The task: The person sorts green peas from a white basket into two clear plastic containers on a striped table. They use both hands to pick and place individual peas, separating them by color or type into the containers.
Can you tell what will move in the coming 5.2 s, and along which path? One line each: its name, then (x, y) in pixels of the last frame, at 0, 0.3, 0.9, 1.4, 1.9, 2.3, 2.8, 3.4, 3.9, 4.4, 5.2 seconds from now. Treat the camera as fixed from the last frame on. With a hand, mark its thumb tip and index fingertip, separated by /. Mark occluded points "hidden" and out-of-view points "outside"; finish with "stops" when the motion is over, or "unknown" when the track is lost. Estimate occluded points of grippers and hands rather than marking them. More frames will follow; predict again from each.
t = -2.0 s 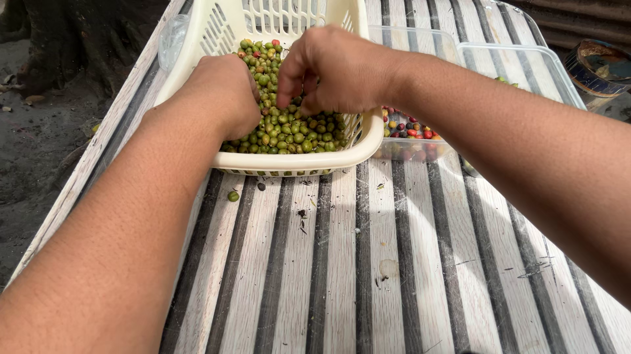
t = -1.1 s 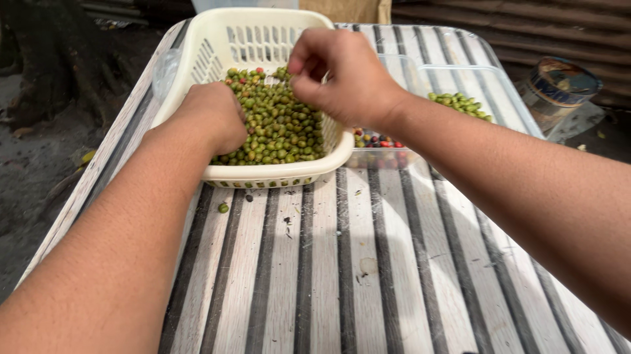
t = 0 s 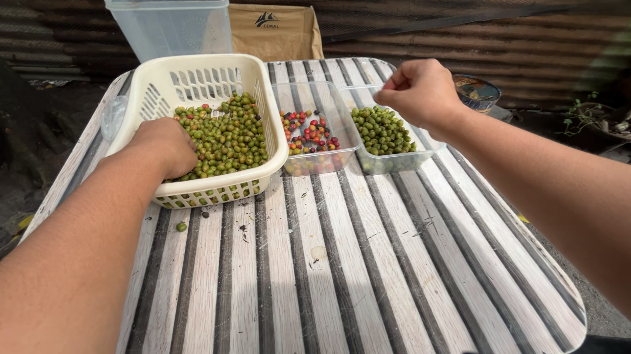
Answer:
left hand: (190, 161)/(193, 153) (190, 161)/(194, 153) (186, 158)/(197, 142) (184, 162)/(197, 150) (187, 163)/(195, 150) (185, 163)/(188, 152) (187, 164)/(187, 154) (188, 164)/(188, 153) (190, 164)/(193, 152) (239, 172)/(218, 185) (180, 147)/(194, 129)
right hand: (378, 98)/(389, 99) (319, 100)/(326, 99) (224, 143)/(215, 143) (237, 166)/(231, 162) (234, 159)/(230, 155) (246, 104)/(246, 98) (365, 93)/(370, 89) (387, 94)/(390, 90) (312, 86)/(314, 83) (239, 131)/(231, 125) (254, 138)/(226, 134)

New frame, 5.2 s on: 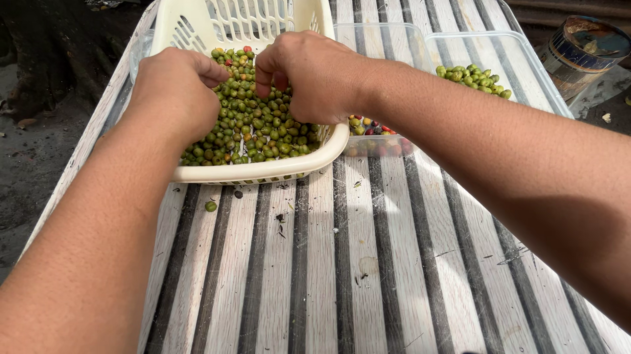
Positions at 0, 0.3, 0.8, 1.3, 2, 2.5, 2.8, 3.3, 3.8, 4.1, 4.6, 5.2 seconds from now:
small red berry: hidden hidden hidden hidden hidden hidden hidden hidden hidden hidden (272, 113) (288, 78)
left hand: (207, 105)/(226, 79) (210, 110)/(229, 92) (209, 107)/(226, 86) (208, 113)/(227, 93) (221, 121)/(227, 105) (219, 121)/(227, 105) (221, 124)/(229, 105) (219, 103)/(228, 94) (234, 69)/(250, 48) (241, 78)/(256, 77) (218, 61)/(230, 67) (238, 105)/(225, 108)
right hand: (304, 100)/(267, 91) (294, 95)/(279, 105) (285, 100)/(280, 96) (282, 94)/(279, 90) (395, 27)/(402, 29) (401, 54)/(400, 59) (364, 55)/(360, 54) (285, 82)/(276, 63) (297, 91)/(279, 81) (299, 89)/(279, 80) (302, 86)/(279, 83) (278, 124)/(277, 118)

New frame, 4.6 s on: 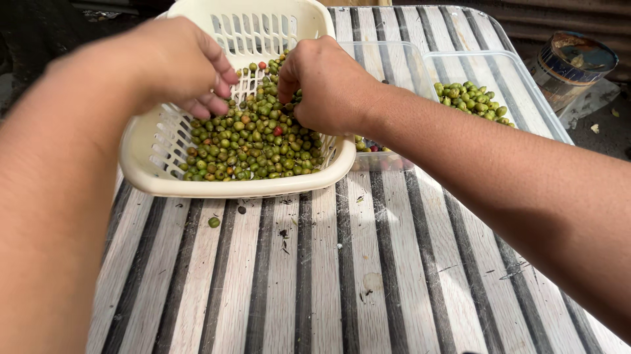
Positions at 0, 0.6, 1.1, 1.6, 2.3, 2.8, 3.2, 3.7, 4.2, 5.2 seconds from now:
small red berry: (277, 130) (295, 95) (312, 63) (387, 88) hidden hidden hidden hidden hidden hidden
left hand: (225, 79)/(237, 84) (243, 121)/(230, 123) (236, 117)/(229, 118) (225, 136)/(233, 115) (192, 125)/(221, 105) (193, 149)/(222, 127) (196, 149)/(226, 120) (195, 153)/(237, 119) (203, 165)/(240, 122) (209, 155)/(239, 121)
right hand: (308, 103)/(285, 100) (284, 141)/(283, 135) (314, 62)/(327, 53) (398, 93)/(409, 83) (302, 104)/(291, 93) (285, 125)/(271, 128) (278, 127)/(273, 123) (276, 107)/(271, 110) (419, 47)/(419, 36) (454, 75)/(462, 65)

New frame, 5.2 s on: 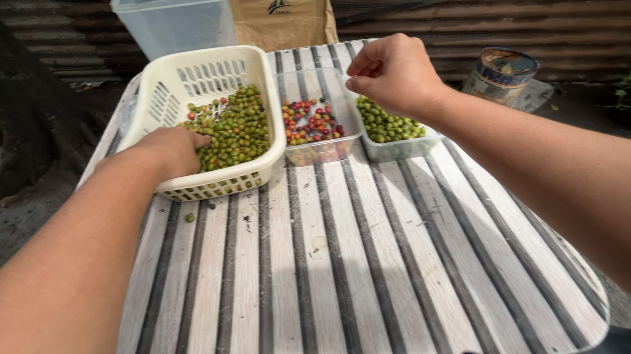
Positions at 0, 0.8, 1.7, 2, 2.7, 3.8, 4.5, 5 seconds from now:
green pea: hidden hidden (225, 87) (307, 73) hidden hidden hidden hidden
left hand: (189, 167)/(211, 141) (175, 163)/(199, 144) (178, 165)/(202, 140) (184, 166)/(208, 140) (188, 166)/(212, 141) (189, 166)/(213, 141) (184, 163)/(211, 138) (183, 167)/(213, 139)
right hand: (352, 81)/(357, 74) (227, 118)/(208, 117) (229, 86)/(233, 81) (311, 75)/(318, 71) (410, 99)/(419, 94) (274, 87)/(275, 82) (240, 121)/(227, 119) (249, 122)/(241, 121)

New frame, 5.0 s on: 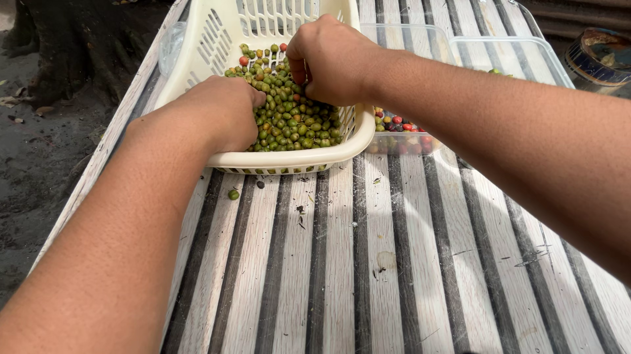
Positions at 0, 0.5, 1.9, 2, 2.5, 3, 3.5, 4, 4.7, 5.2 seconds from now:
green pea: hidden hidden (495, 37) (524, 53) hidden hidden hidden hidden hidden hidden
green pea: hidden hidden hidden hidden hidden hidden hidden hidden (313, 53) (504, 57)
right hand: (315, 85)/(305, 82) (310, 102)/(297, 81) (478, 46)/(495, 35) (507, 64)/(525, 55) (562, 87)/(581, 82) (527, 40)/(541, 42) (336, 76)/(327, 63) (310, 112)/(300, 102) (312, 59)/(316, 48) (493, 64)/(507, 56)

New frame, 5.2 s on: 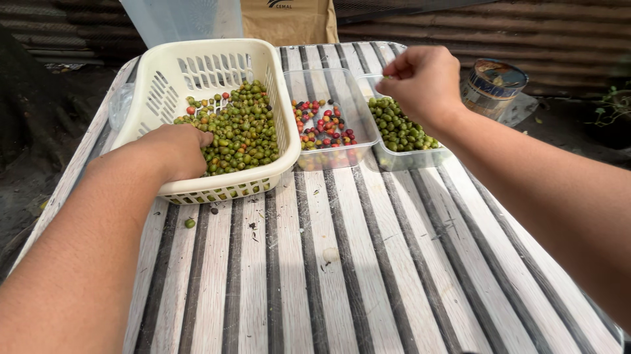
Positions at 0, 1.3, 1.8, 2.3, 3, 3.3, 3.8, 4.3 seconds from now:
right hand: (381, 84)/(389, 77) (292, 93)/(291, 81) (274, 119)/(271, 120) (267, 122)/(261, 111) (256, 101)/(248, 107) (317, 86)/(316, 80) (412, 90)/(413, 83) (389, 90)/(385, 80)

